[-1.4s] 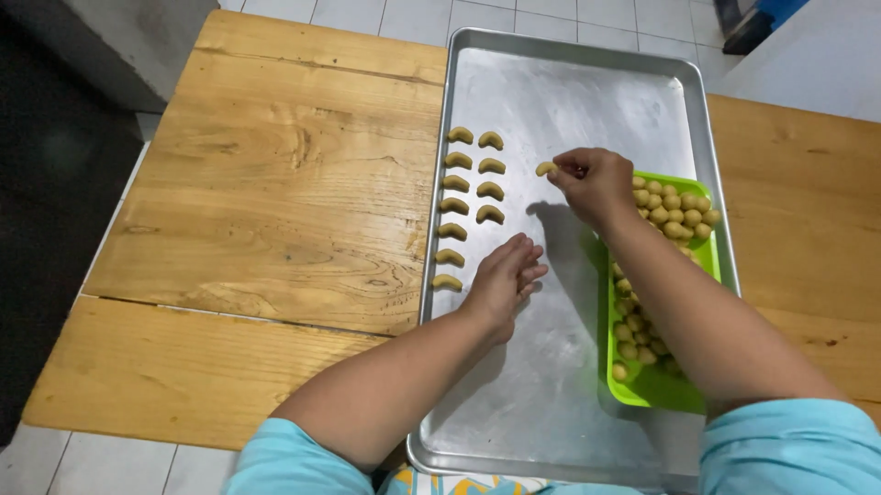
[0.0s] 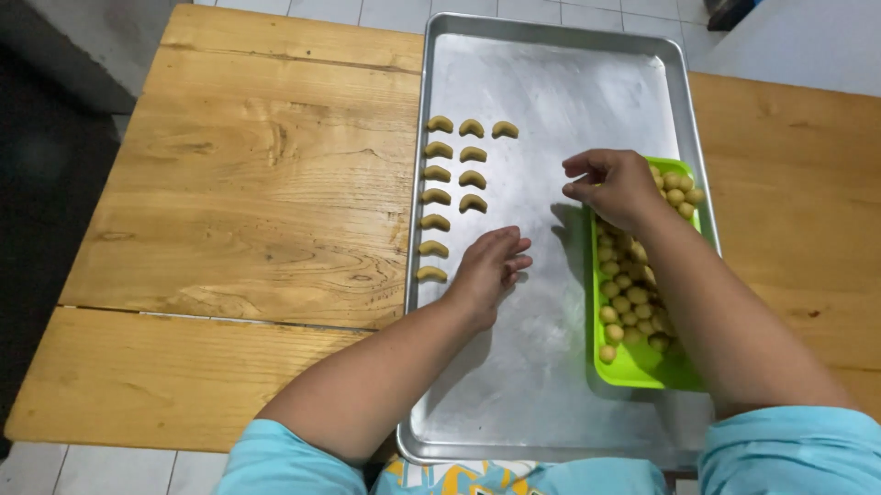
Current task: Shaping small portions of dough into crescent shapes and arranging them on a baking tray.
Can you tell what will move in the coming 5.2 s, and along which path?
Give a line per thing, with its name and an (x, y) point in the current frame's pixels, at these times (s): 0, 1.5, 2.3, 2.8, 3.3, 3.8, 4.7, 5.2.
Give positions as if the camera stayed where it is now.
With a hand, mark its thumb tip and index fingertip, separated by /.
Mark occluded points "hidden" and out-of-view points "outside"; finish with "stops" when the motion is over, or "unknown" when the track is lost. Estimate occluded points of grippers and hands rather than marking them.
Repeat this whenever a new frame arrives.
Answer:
left hand: (514, 233)/(516, 232) (463, 212)/(536, 217) (489, 228)/(562, 247) (471, 375)/(541, 232) (468, 242)/(564, 205) (480, 227)/(567, 194) (460, 220)/(512, 213) (522, 235)/(544, 233)
right hand: (567, 194)/(567, 167) (494, 309)/(511, 232) (530, 262)/(584, 194) (507, 330)/(561, 217) (517, 313)/(554, 217) (498, 289)/(563, 207) (517, 310)/(529, 274) (524, 301)/(520, 283)

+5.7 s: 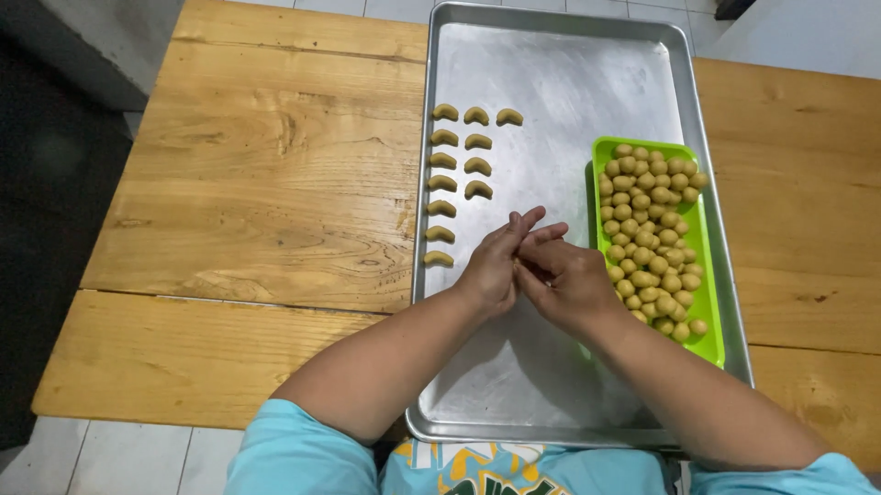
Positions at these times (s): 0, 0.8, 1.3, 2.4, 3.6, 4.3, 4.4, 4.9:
small yellow dough piece: (516, 212) (507, 141) stops
left hand: (514, 207)/(538, 211) (515, 213)/(527, 219) (513, 212)/(524, 217) (532, 224)/(541, 231) (473, 192)/(559, 203) (481, 214)/(543, 227) (492, 200)/(560, 178) (482, 214)/(560, 209)
right hand: (513, 267)/(515, 254) (514, 146)/(518, 137) (515, 147)/(524, 129) (620, 228)/(626, 216) (474, 315)/(529, 216) (478, 363)/(519, 234) (507, 281)/(572, 189) (520, 291)/(565, 193)

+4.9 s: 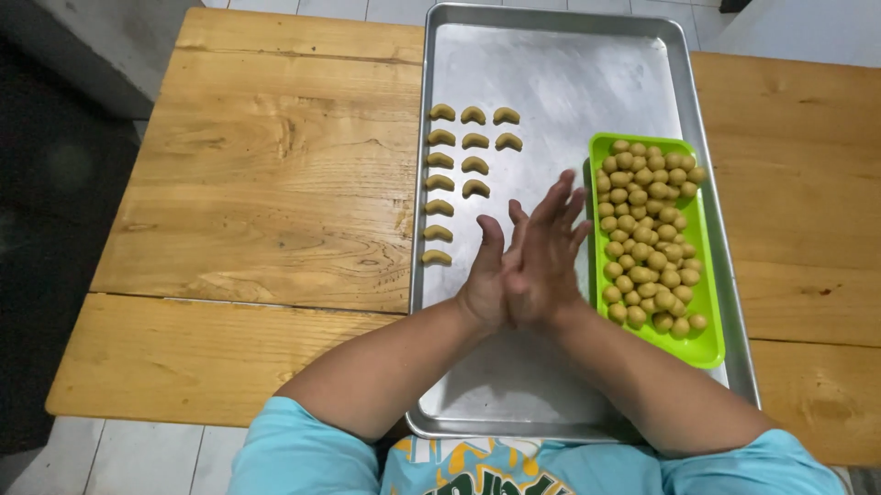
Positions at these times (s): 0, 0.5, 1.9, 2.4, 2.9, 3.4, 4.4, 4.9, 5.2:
small yellow dough piece: hidden hidden (529, 182) (504, 165) stops
left hand: (475, 210)/(553, 204) (472, 203)/(550, 191) (504, 210)/(522, 222) (518, 214)/(532, 223) (515, 212)/(529, 221) (512, 212)/(528, 220) (460, 194)/(516, 204) (494, 209)/(548, 206) (471, 203)/(556, 208)
right hand: (513, 286)/(558, 188) (515, 249)/(562, 173) (528, 183)/(535, 176) (509, 166)/(511, 159) (550, 162)/(552, 148) (617, 193)/(615, 165) (472, 310)/(499, 213) (517, 254)/(572, 173) (518, 256)/(573, 173)

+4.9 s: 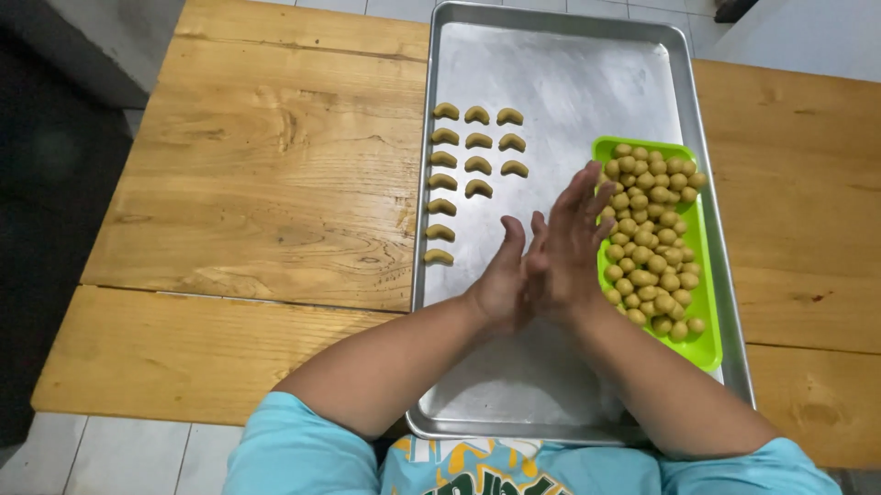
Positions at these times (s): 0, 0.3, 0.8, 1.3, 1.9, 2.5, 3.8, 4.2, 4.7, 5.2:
small yellow dough piece: hidden hidden hidden hidden hidden (523, 263) (507, 193) (501, 191) (519, 193) (519, 193)
left hand: (502, 208)/(553, 206) (479, 202)/(562, 209) (482, 289)/(552, 198) (484, 191)/(564, 181) (482, 180)/(567, 179) (468, 200)/(513, 201) (503, 225)/(493, 219) (504, 221)/(492, 217) (508, 224)/(498, 218) (512, 210)/(522, 217)
right hand: (524, 254)/(579, 174) (524, 257)/(580, 174) (513, 245)/(572, 174) (517, 290)/(553, 194) (494, 294)/(541, 199) (515, 276)/(525, 251) (517, 198)/(523, 188) (515, 200)/(516, 186) (614, 191)/(608, 169) (566, 239)/(574, 203)

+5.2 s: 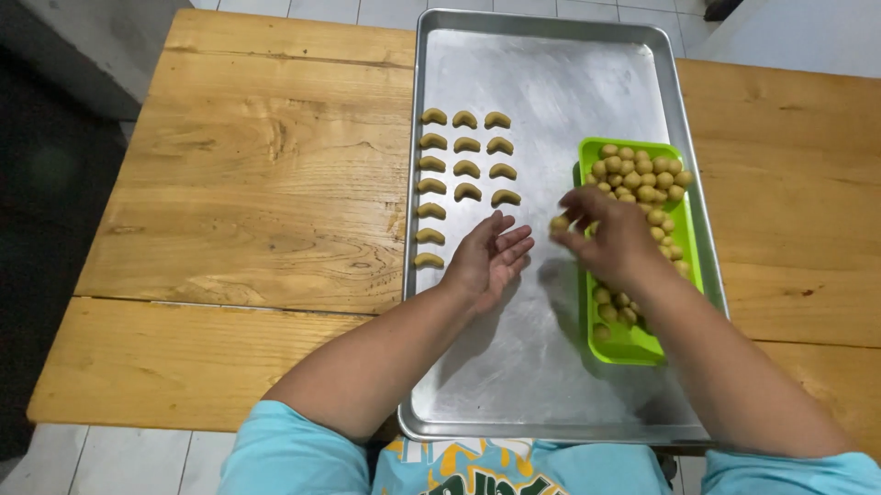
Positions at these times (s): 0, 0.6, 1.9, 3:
left hand: (501, 214)/(512, 220) (464, 184)/(547, 183) (477, 220)/(531, 214) (481, 188)/(548, 186)
right hand: (555, 240)/(562, 206) (493, 263)/(531, 195) (474, 355)/(517, 231) (476, 298)/(521, 212)

